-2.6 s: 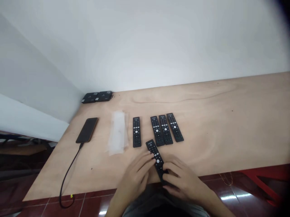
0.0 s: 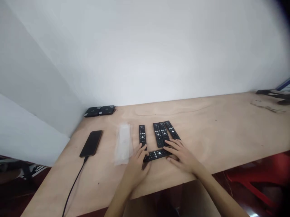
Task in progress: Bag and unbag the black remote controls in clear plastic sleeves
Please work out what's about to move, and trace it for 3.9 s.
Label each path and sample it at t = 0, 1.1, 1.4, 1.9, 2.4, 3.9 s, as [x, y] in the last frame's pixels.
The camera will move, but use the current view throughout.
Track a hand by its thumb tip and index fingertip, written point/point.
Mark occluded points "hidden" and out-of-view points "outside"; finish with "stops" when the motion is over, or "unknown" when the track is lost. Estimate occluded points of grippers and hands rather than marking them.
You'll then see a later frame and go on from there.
black remote control: [158, 154] [162, 157] [162, 157] [163, 157] [162, 157] [166, 159]
left hand: [147, 161]/[150, 157] [150, 163]/[151, 155] [150, 161]/[151, 154] [152, 164]/[154, 153] [157, 160]/[157, 153] [154, 164]/[154, 154]
right hand: [169, 158]/[163, 148] [175, 155]/[171, 151] [175, 159]/[170, 149] [173, 160]/[168, 148] [168, 162]/[166, 152] [172, 165]/[167, 156]

